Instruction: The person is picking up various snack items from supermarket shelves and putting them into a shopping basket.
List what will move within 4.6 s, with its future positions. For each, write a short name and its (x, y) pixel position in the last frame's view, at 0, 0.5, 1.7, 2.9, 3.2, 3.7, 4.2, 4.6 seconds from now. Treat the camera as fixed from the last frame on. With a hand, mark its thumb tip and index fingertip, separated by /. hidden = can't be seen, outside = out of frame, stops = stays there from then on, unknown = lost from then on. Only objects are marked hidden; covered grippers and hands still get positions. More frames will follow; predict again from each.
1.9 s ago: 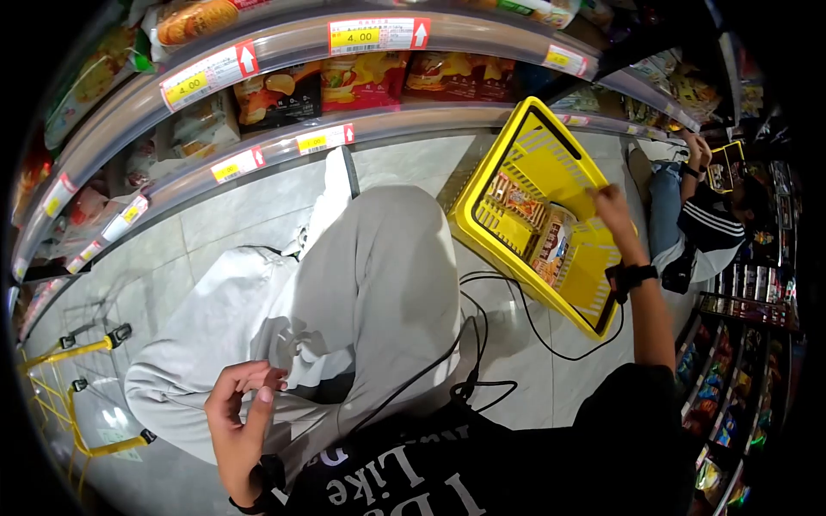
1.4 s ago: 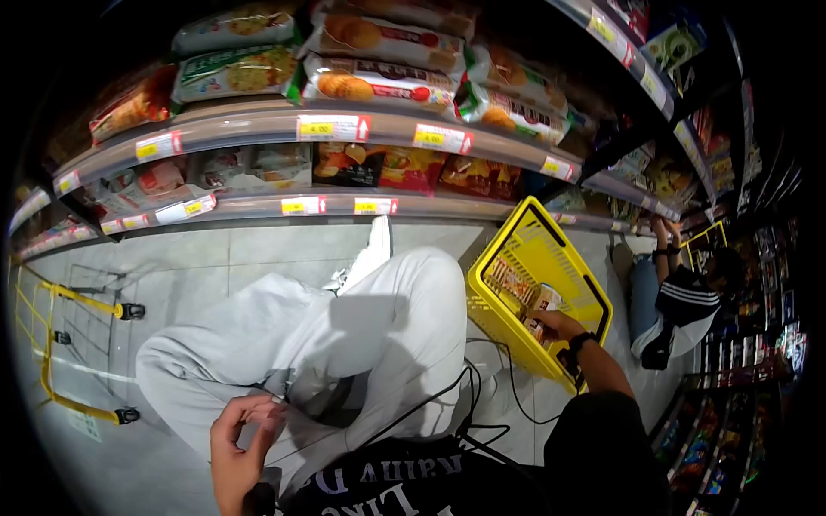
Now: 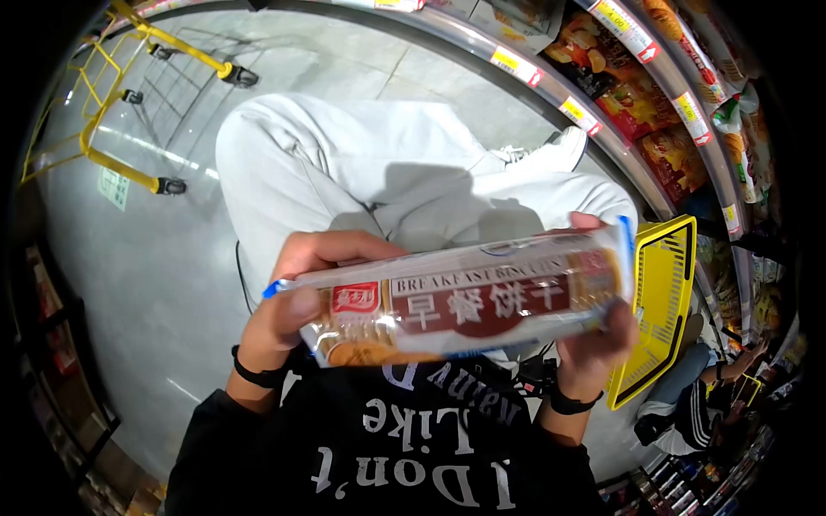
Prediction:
white and blue breakfast biscuit pack: (454, 295) (428, 429) (442, 281) (446, 315) (449, 305) (469, 250) (679, 242) (788, 199)
left hand: (314, 295)/(400, 250) (140, 474)/(304, 363) (308, 347)/(333, 224) (368, 400)/(368, 254) (377, 410)/(368, 185) (433, 297)/(426, 212) (490, 362)/(521, 245) (432, 320)/(439, 230)
right hand: (624, 303)/(584, 213) (690, 422)/(693, 353) (585, 326)/(575, 212) (566, 381)/(617, 257) (593, 360)/(611, 238) (530, 291)/(579, 201) (685, 266)/(714, 217) unknown

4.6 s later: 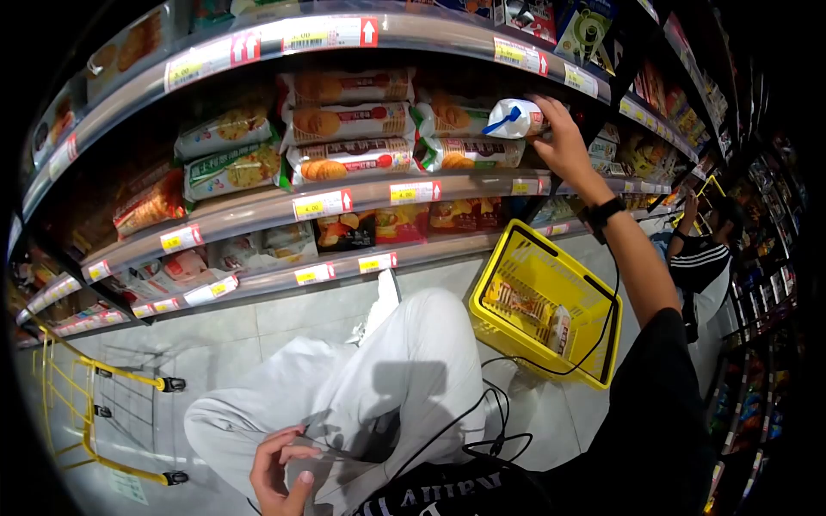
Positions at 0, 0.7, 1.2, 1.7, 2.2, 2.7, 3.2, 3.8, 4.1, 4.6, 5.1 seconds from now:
white and blue breakfast biscuit pack: (559, 329) (559, 329) (559, 329) (559, 329) (559, 329) (559, 331) (514, 251) (285, 393) (320, 409) (481, 142) (528, 116)
left hand: (313, 470)/(293, 431) (331, 464)/(320, 435) (344, 458)/(336, 428) (353, 458)/(347, 427) (356, 446)/(352, 422) (353, 448)/(344, 429) (374, 444)/(350, 403) (283, 441)/(293, 409) (318, 442)/(314, 402) (258, 457)/(266, 431) (255, 464)/(268, 449)
right hand: (537, 134)/(533, 97) (532, 136)/(532, 109) (534, 139)/(527, 116) (540, 150)/(537, 130) (566, 319)/(577, 321) (552, 324)/(558, 329) (520, 230)/(524, 219) (325, 365)/(322, 335) (363, 410)/(319, 394) (500, 162)/(497, 119) (535, 130)/(536, 99)

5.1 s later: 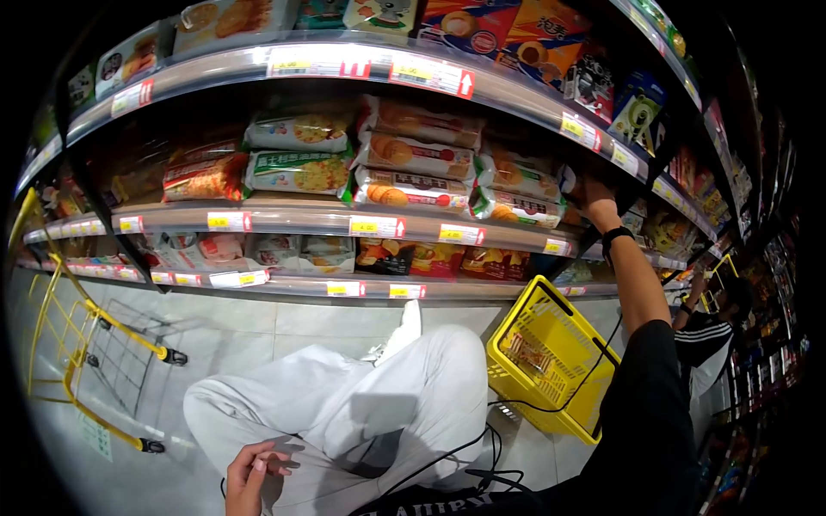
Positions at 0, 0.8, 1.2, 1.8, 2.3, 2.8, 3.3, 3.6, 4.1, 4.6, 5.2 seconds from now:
white and blue breakfast biscuit pack: (570, 182) (586, 194) (586, 194) (586, 194) hidden hidden hidden hidden hidden hidden hidden
yellow-ended cocoa sandwich biscuit pack: (527, 352) (527, 352) (524, 346) (524, 324) (314, 456) (302, 429) (315, 425) stops
left hand: (262, 454)/(275, 443) (275, 442)/(278, 437) (278, 442)/(279, 435) (331, 455)/(324, 426) (318, 474)/(299, 445) (260, 453)/(258, 429) (274, 451)/(275, 429) (278, 448)/(276, 427) (271, 444)/(269, 422) stops
right hand: (575, 196)/(581, 167) (537, 349)/(539, 336) (521, 356)/(527, 342) (525, 349)/(543, 316) (352, 466)/(314, 427) (386, 414)/(383, 373) (386, 397)/(378, 377) (382, 401)/(375, 381) (381, 406)/(372, 389) stops

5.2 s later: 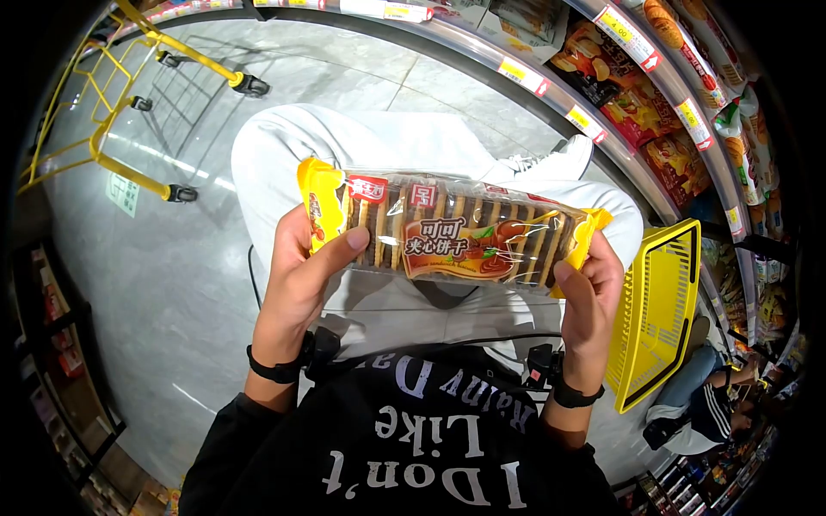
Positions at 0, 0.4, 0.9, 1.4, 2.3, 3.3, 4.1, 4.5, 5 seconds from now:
yellow-ended cocoa sandwich biscuit pack: (450, 230) (452, 231) (453, 235) (451, 238) (448, 232) outside hidden hidden hidden
left hand: (361, 230)/(369, 191) (364, 230)/(370, 193) (364, 235)/(373, 196) (366, 238)/(372, 197) (361, 226)/(370, 190) (267, 20)/(306, 17) unknown
right hand: (554, 260)/(554, 214) (561, 267)/(552, 226) (555, 271)/(552, 227) (551, 272)/(550, 228) (547, 267)/(549, 223) (541, 273)/(570, 210) (639, 258)/(639, 246) (639, 253)/(637, 246) (640, 239)/(636, 239)

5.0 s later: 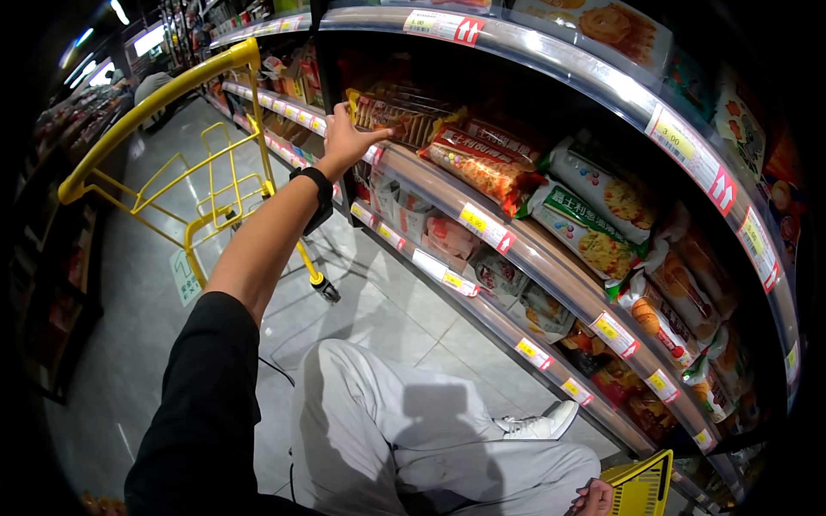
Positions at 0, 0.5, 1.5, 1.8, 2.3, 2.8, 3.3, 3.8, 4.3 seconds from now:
left hand: (391, 130)/(353, 105) (401, 134)/(362, 99) (396, 398)/(422, 356) (393, 406)/(396, 376) (392, 404)/(398, 375) (393, 405)/(395, 376) (393, 402)/(395, 374) (393, 401)/(397, 373) (421, 482)/(443, 440)
right hand: (595, 484)/(591, 484) (600, 479)/(598, 478) (681, 479)/(693, 469) unknown

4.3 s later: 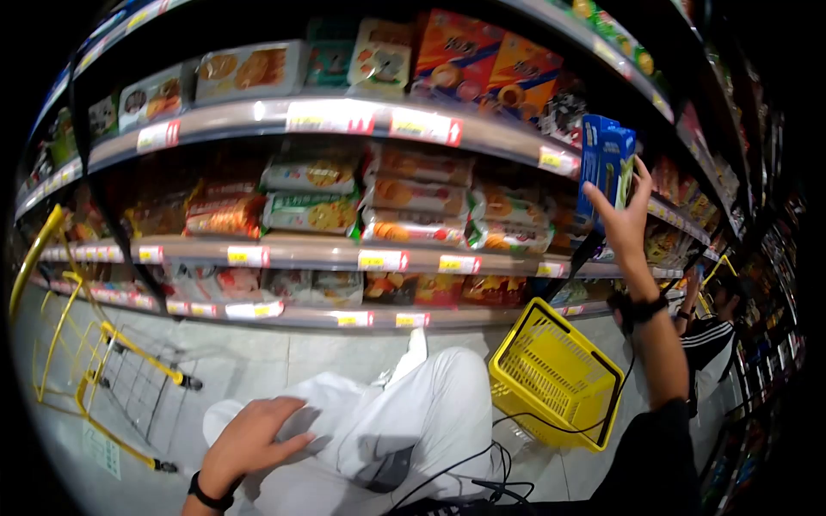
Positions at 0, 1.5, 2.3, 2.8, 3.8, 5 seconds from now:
blue and green Oreo wafer roll box: (617, 170) (395, 388) (383, 400) (378, 400) (346, 404) (352, 416)
blue and cream Oreo wafer roll box: (592, 168) (323, 421) (326, 426) (320, 422) (321, 427) (332, 426)
left hand: (313, 437)/(304, 402) (331, 432)/(325, 419) (336, 437)/(329, 421) (314, 425)/(310, 413) (337, 441)/(320, 414) (345, 456)/(311, 407)
right hand: (588, 186)/(629, 155) (407, 394)/(407, 378) (389, 409)/(393, 382) (381, 419)/(392, 379) (360, 452)/(339, 430) (355, 475)/(356, 425)

